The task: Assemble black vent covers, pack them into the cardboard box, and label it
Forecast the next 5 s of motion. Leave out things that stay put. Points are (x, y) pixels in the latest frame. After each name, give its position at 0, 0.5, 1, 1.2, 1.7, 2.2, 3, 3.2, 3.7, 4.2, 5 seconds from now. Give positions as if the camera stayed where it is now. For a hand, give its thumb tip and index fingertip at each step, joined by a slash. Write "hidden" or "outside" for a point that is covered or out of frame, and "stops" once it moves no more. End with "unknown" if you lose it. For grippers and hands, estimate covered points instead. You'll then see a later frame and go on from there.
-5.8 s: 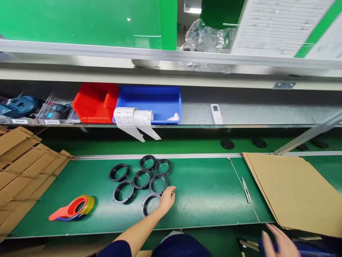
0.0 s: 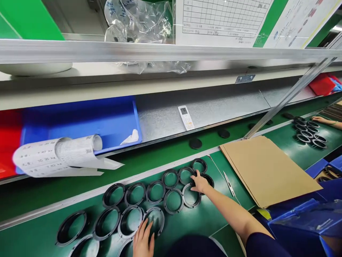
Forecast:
black round vent cover: (196, 143) (196, 143) (193, 148) (191, 170) (177, 212) (193, 228) (198, 211) (198, 209) (190, 212) (197, 218) (201, 215)
right hand: (194, 190)/(192, 179) (200, 144)/(200, 146) (196, 149)/(200, 152) (199, 173)/(201, 175) (201, 207)/(197, 209) (206, 217)/(195, 211) (217, 213)/(209, 194) (214, 208)/(206, 201) (205, 211)/(202, 206) (215, 207)/(202, 202) (218, 195)/(203, 203)

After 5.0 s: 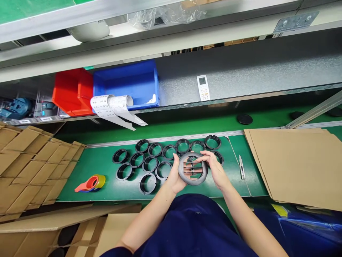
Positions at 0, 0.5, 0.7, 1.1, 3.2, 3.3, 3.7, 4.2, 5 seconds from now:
black round vent cover: (193, 168) (189, 174) (187, 174) (193, 173) (219, 160) stops
black round vent cover: (245, 119) (245, 119) (245, 119) (245, 119) (204, 138) (195, 147) (185, 158) (189, 170) (193, 167)
left hand: (175, 154)/(193, 153) (180, 159)/(192, 164) (183, 160)/(195, 165) (187, 159)/(195, 163) (196, 140)/(195, 133) (188, 141)/(194, 138) (168, 147)/(185, 144) (174, 156)/(190, 154) (177, 153)/(198, 156)
right hand: (211, 157)/(197, 161) (187, 187)/(186, 167) (187, 191)/(187, 166) (194, 183)/(194, 156) (206, 146)/(206, 150) (196, 156)/(195, 159) (194, 167)/(188, 161) (195, 166)/(189, 160) (208, 158)/(202, 156)

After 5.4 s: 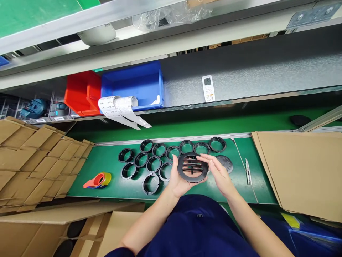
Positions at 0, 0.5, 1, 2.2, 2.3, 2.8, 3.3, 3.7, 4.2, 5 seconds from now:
black round vent cover: (192, 168) (193, 168) (189, 169) (216, 143) stops
black round vent cover: (300, 121) (300, 121) (300, 121) (300, 121) (300, 121) (290, 113) (219, 132) (198, 174) (181, 165) (182, 172)
left hand: (175, 155)/(197, 158) (174, 155)/(197, 157) (182, 156)/(194, 160) unknown
right hand: (209, 163)/(200, 157) (210, 161)/(201, 155) (188, 187)/(188, 159) (219, 129)/(221, 124) (243, 118)/(243, 117) (287, 115)/(286, 117) (224, 134)/(223, 132) (197, 164)/(195, 161) (196, 163)/(192, 154) (197, 167)/(189, 162)

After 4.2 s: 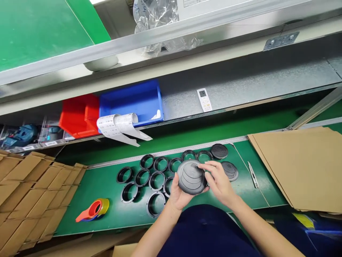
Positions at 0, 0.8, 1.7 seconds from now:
black round vent cover: (192, 177) (195, 184) (197, 186)
left hand: (176, 174)/(192, 168) (178, 180)/(194, 169) (186, 183)/(195, 183)
right hand: (206, 173)/(200, 164) (209, 176)/(199, 173) (198, 197)/(197, 172)

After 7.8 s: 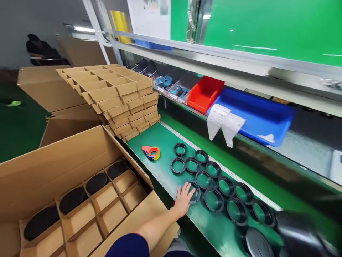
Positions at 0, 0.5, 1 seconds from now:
bunch of black plastic rings: hidden (157, 141) (163, 147)
left hand: (191, 206)/(196, 190) (158, 166)/(155, 164) (152, 156)/(150, 155)

